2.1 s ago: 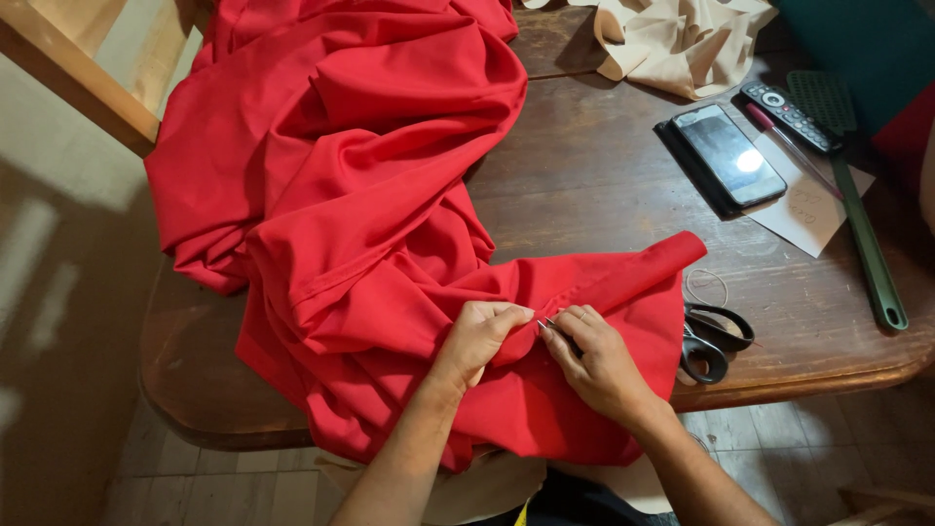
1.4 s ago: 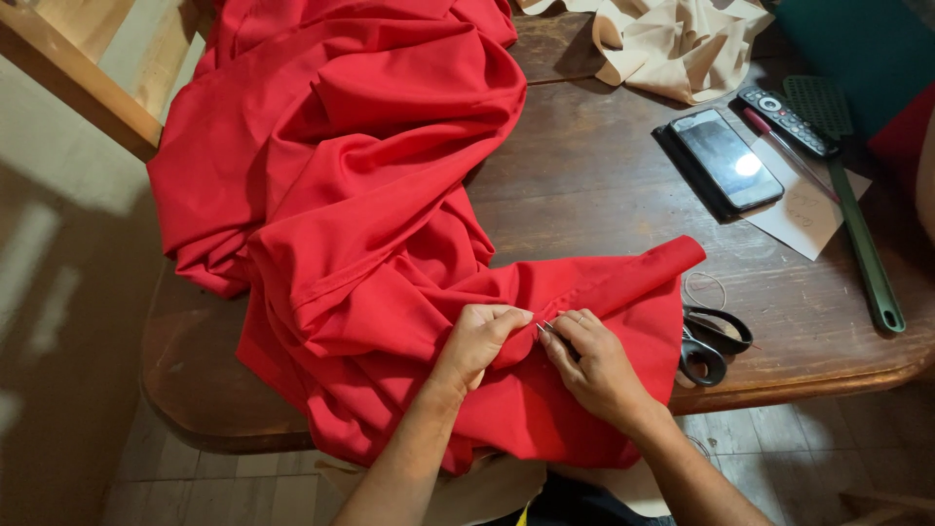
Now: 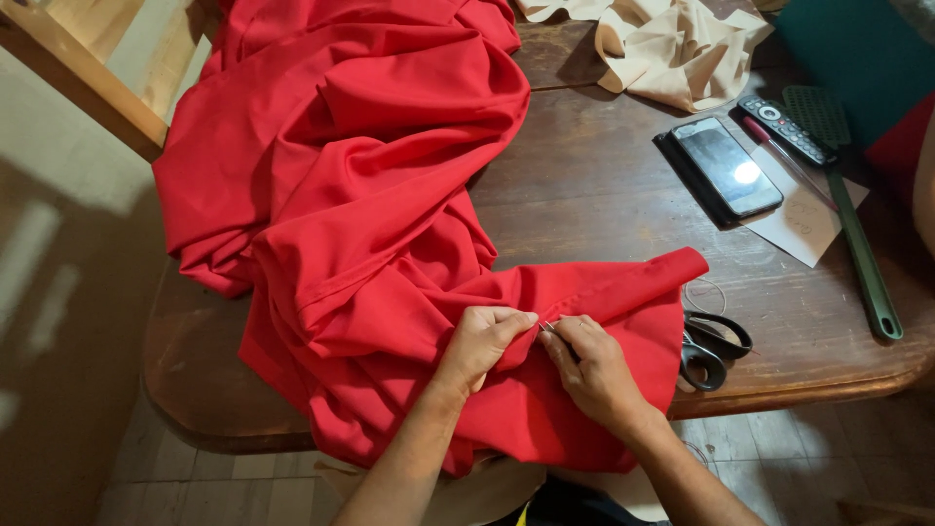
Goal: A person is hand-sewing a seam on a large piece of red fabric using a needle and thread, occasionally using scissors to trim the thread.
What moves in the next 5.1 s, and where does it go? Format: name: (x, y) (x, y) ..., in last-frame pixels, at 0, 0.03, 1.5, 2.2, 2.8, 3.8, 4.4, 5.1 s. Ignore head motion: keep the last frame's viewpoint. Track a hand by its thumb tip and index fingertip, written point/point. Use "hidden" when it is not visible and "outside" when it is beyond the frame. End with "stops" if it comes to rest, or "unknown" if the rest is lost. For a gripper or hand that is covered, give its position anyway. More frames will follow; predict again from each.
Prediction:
small thread snips: (560, 336) (559, 336) (590, 348) (556, 348) (549, 349) (591, 350) (589, 339) (568, 355)
left hand: (532, 319)/(538, 319) (533, 318)/(538, 318) (534, 324)/(539, 329) (533, 323)/(528, 336) (533, 321)/(523, 336) (534, 325)/(534, 335) (536, 326)/(542, 331) (553, 339)/(557, 323)
right hand: (546, 336)/(550, 343) (546, 336)/(550, 343) (561, 341)/(568, 355) (549, 357)/(560, 360) (542, 354)/(559, 362) (538, 357)/(550, 341) (566, 336)/(560, 346) (552, 354)/(541, 352)

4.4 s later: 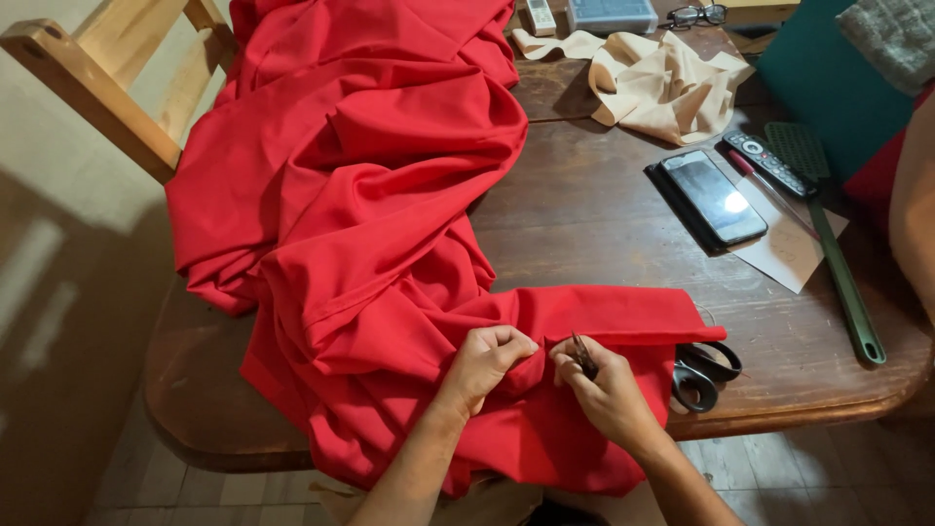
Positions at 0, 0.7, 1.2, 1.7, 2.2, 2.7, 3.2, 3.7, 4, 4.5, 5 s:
small thread snips: (584, 359) (564, 375) (566, 389) (563, 409) (576, 383) (597, 382) (568, 374) (572, 368) (577, 368) (591, 367) (585, 373)
left hand: (533, 347)/(538, 351) (549, 359)/(553, 344) (542, 364)/(541, 356) (520, 351)/(523, 346) (537, 355)/(531, 352) (540, 352)/(528, 354) (545, 364)/(537, 363) (537, 381)/(534, 353) (527, 373)/(527, 349) (528, 371)/(530, 350) (536, 377)/(539, 352)
right hand: (562, 357)/(556, 366) (549, 373)/(538, 371) (548, 382)/(543, 387) (536, 401)/(533, 409) (551, 375)/(546, 380) (549, 393)/(558, 382) (522, 393)/(549, 385) (524, 394)/(541, 383) (531, 387)/(545, 386) (546, 381)/(562, 379) (550, 381)/(546, 383)

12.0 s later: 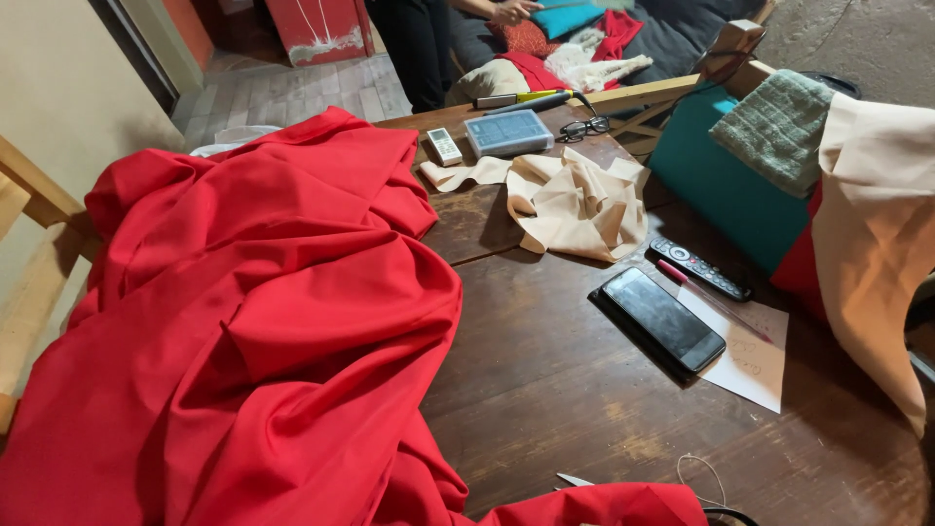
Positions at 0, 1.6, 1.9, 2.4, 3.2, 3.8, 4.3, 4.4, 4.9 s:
large red fabric: hidden (305, 485) (312, 518) outside outside outside outside outside outside

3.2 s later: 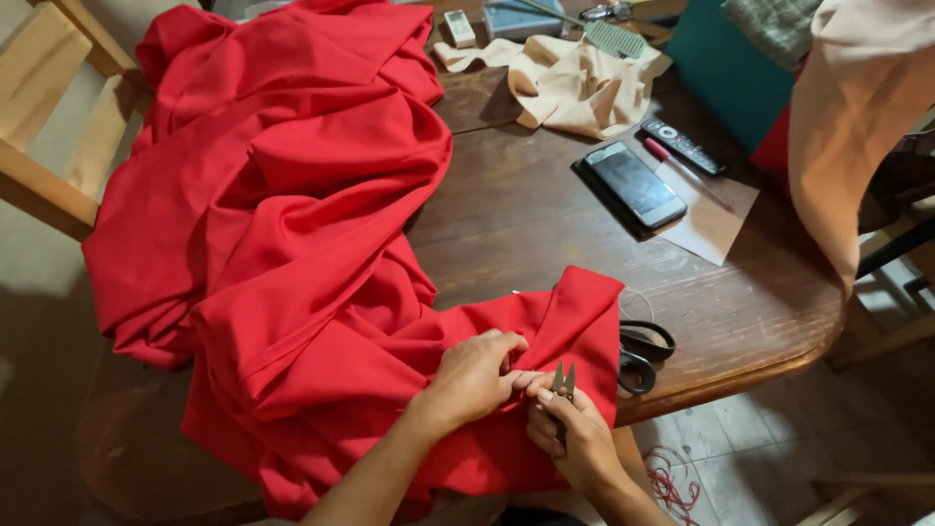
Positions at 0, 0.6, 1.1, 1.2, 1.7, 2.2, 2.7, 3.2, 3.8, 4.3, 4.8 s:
small thread snips: (562, 393) (551, 354) (542, 346) (556, 351) (519, 387) (516, 397) (535, 398) (528, 395) (535, 380) (535, 377) (535, 396)
left hand: (521, 374)/(523, 350) (448, 300)/(442, 301) (414, 275)/(423, 276) (410, 277)/(424, 280) (400, 282)/(409, 292) (480, 370)/(470, 360) (489, 370)/(480, 360) (479, 360)/(472, 354) (495, 377)/(496, 371) (493, 375)/(496, 383) (486, 369)/(481, 395)
right hand: (540, 394)/(528, 388) (533, 348)/(531, 347) (507, 350)/(504, 337) (518, 360)/(523, 331) (482, 403)/(484, 401) (492, 397)/(489, 408) (510, 401)/(504, 403) (505, 405)/(499, 408) (513, 381)/(512, 383) (518, 379)/(512, 375) (512, 392)/(512, 396)

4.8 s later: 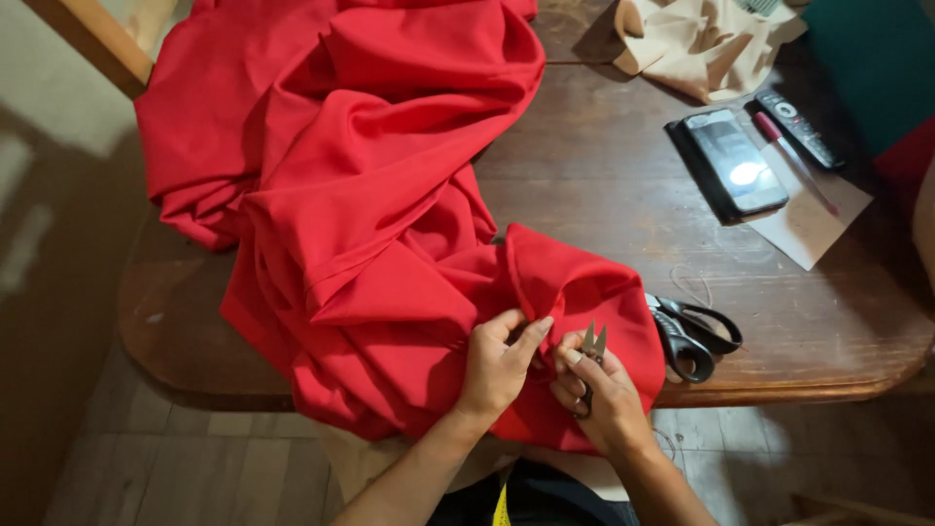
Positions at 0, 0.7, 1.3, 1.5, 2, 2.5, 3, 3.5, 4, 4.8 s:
small thread snips: (590, 358) (600, 358) (601, 364) (595, 383) (595, 340) (606, 351) (581, 354) (565, 361) (567, 369) (615, 368)
left hand: (547, 319)/(535, 344) (545, 312)/(540, 306) (549, 325)/(540, 308) (545, 317)/(547, 318) (551, 277)/(544, 306) (538, 277)/(530, 288) (547, 283)/(542, 295) (519, 210)/(500, 241) (530, 210)/(528, 231) (541, 353)/(541, 312)
right hand: (566, 349)/(565, 352) (574, 354)/(566, 354) (576, 360)/(572, 357) (573, 379)/(566, 373) (572, 342)/(566, 335) (578, 350)/(572, 343) (548, 353)/(565, 353) (554, 361)/(580, 370) (538, 366)/(566, 365) (572, 382)/(577, 363)

